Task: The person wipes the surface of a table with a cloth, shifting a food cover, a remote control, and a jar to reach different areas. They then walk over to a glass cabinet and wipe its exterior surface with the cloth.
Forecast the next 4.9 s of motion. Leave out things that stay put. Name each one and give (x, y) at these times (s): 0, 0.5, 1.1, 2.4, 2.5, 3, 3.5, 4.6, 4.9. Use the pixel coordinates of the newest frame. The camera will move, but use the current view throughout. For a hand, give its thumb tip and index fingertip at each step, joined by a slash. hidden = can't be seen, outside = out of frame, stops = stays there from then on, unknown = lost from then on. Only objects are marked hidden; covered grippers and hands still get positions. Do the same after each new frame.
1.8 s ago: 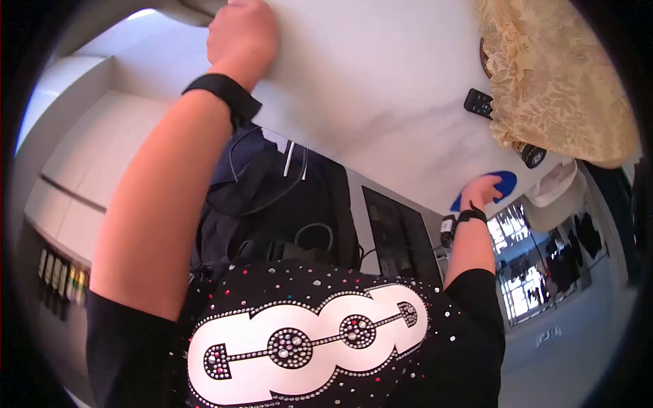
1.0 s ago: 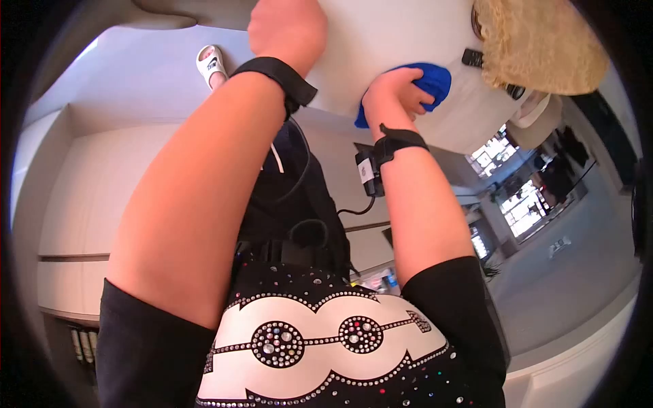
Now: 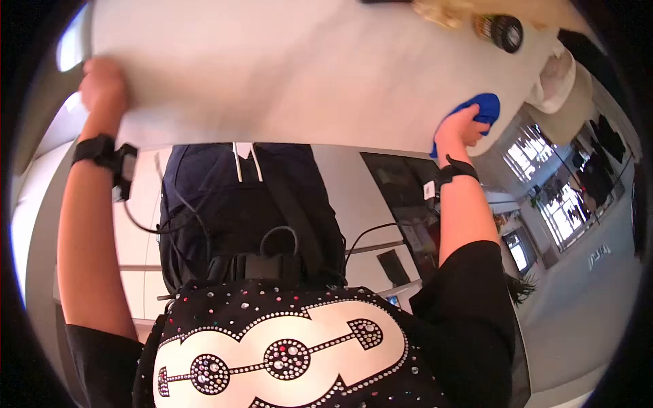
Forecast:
blue cloth: (474, 115) (491, 106) (486, 111) (316, 53) (324, 51) (363, 64) (454, 84) (508, 109) (473, 106)
right hand: (475, 107)/(485, 126) (492, 96)/(499, 118) (488, 103)/(494, 117) (301, 39)/(350, 64) (304, 39)/(351, 64) (355, 56)/(392, 81) (448, 75)/(468, 96) (510, 101)/(517, 115) (471, 99)/(482, 116)

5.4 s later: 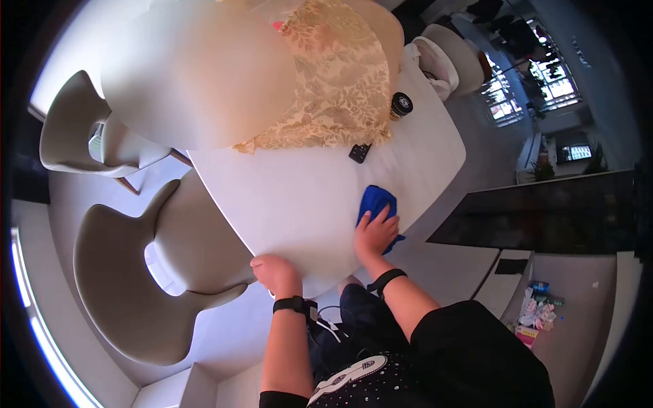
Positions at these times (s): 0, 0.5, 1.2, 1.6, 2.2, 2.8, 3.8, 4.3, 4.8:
blue cloth: (379, 211) (359, 230) (420, 183) (436, 156) (451, 123) (444, 133) (361, 202) (368, 196) (409, 153)
left hand: (253, 262)/(269, 263) (275, 264)/(266, 269) (284, 270)/(273, 271) (274, 274)/(263, 277) (239, 275)/(239, 278) (250, 252)/(253, 265) (258, 246)/(274, 244) (258, 247)/(272, 249) (258, 250)/(268, 256)
right hand: (369, 213)/(390, 205) (347, 233)/(374, 223) (411, 178)/(432, 177) (427, 149)/(445, 149) (447, 120)/(457, 125) (440, 131)/(451, 131) (354, 203)/(375, 200) (361, 196)/(386, 191) (402, 151)/(419, 150)

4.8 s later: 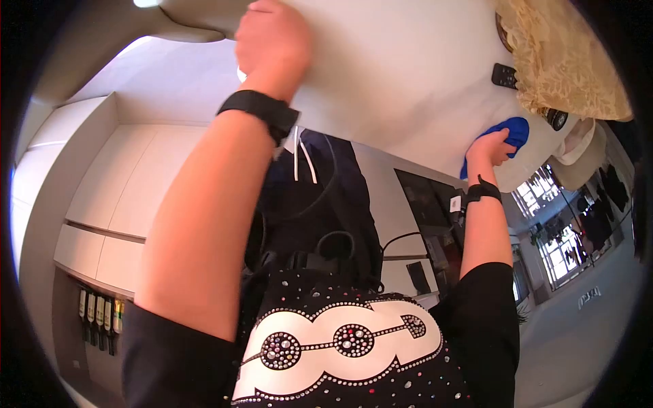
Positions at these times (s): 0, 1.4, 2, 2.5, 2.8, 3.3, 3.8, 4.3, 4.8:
blue cloth: (503, 138) (537, 155) (486, 143) (423, 115) (439, 121) (516, 161) (520, 167) (519, 166) (526, 168)
left hand: (260, 6)/(264, 28) (215, 12)/(204, 41) (259, 25)/(269, 47) (269, 23)/(280, 45) (259, 20)/(269, 41) (231, 19)/(229, 37) (200, 34)/(199, 52) (185, 38)/(185, 49) (190, 49)/(178, 48)
right hand: (505, 130)/(509, 149) (538, 151)/(538, 163) (482, 134)/(489, 157) (410, 104)/(439, 133) (427, 111)/(457, 133) (514, 154)/(517, 173) (524, 159)/(521, 176) (521, 160)/(519, 175) (527, 162)/(526, 175)

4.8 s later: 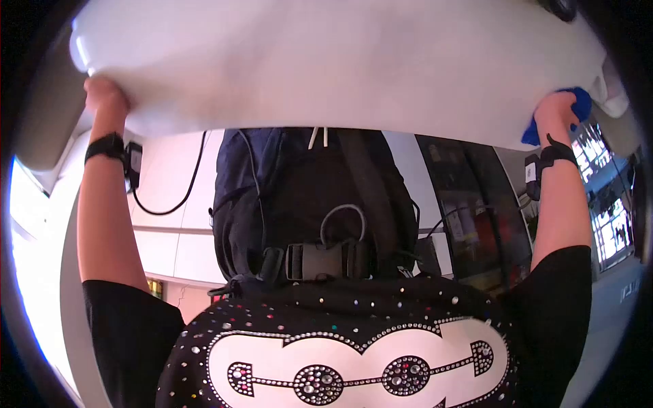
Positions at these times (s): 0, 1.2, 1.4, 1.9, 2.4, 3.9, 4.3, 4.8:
blue cloth: (567, 108) (444, 90) (435, 112) (493, 150) (564, 123) (535, 128) (502, 111) (511, 113)
left hand: (110, 80)/(106, 82) (225, 33)/(269, 37) (225, 34)/(266, 38) (241, 27)/(255, 32) (225, 34)/(225, 54) (305, 26)/(328, 42) (335, 23)/(360, 43) (326, 22)/(349, 41)
right hand: (567, 97)/(569, 121) (427, 76)/(459, 112) (423, 75)/(461, 112) (509, 96)/(529, 121) (563, 113)/(569, 131) (534, 118)/(536, 136) (494, 102)/(508, 127) (507, 105)/(513, 127)

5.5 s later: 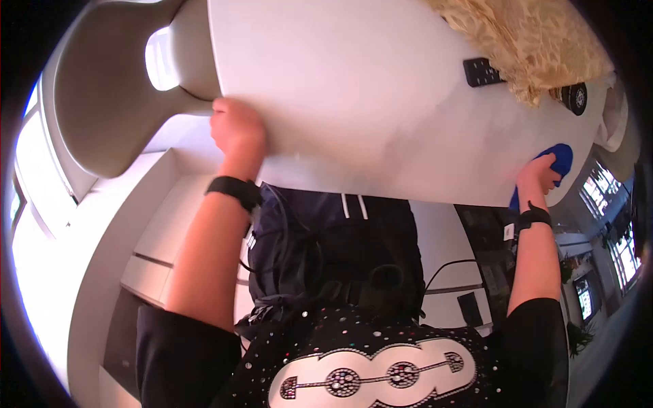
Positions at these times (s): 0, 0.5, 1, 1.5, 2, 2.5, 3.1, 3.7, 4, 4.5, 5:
blue cloth: (551, 166) (549, 164) (554, 168) (466, 148) (392, 140) (479, 154) (560, 152) (576, 151) (558, 148) (430, 130) (406, 121)
left hand: (216, 103)/(232, 117) (205, 105)/(218, 113) (218, 108)/(238, 115) (230, 105)/(257, 117) (236, 102)/(249, 113) (224, 108)/(243, 115) (212, 107)/(223, 116) (226, 108)/(228, 116) (226, 103)/(250, 110) (218, 108)/(231, 110) (226, 104)/(240, 106)
right hand: (548, 154)/(553, 175) (550, 155)/(553, 176) (556, 158)/(559, 179) (447, 132)/(474, 166) (371, 126)/(423, 150) (468, 134)/(498, 165) (556, 137)/(571, 163) (574, 139)/(578, 161) (554, 133)/(562, 157) (402, 125)/(439, 159) (391, 123)/(423, 157)

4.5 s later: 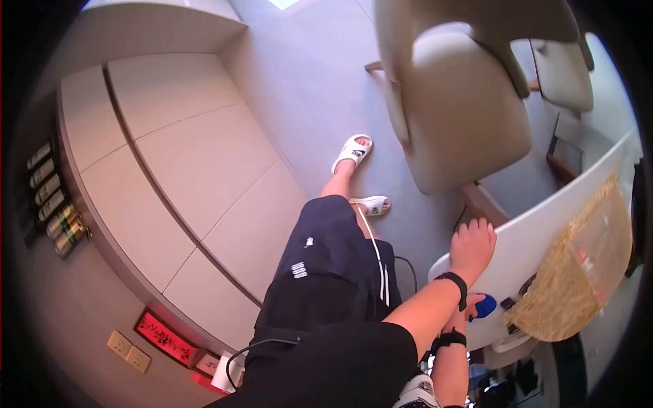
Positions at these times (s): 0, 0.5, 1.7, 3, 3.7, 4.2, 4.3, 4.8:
blue cloth: (484, 305) (484, 297) (485, 333) (477, 309) (474, 296) (474, 319) (476, 323) (478, 338)
left hand: (488, 225)/(480, 228) (486, 225)/(479, 228) (489, 221)/(467, 208) (487, 221)/(467, 225) (481, 217)/(464, 217) (484, 219)/(461, 218) (486, 224)/(463, 223) (485, 218)/(461, 213)
right hand: (482, 297)/(468, 313) (485, 296)/(470, 310) (491, 333)/(484, 340) (481, 301)/(475, 317) (478, 288)/(476, 306) (478, 312)/(476, 325) (479, 317)/(478, 329) (484, 335)/(476, 342)

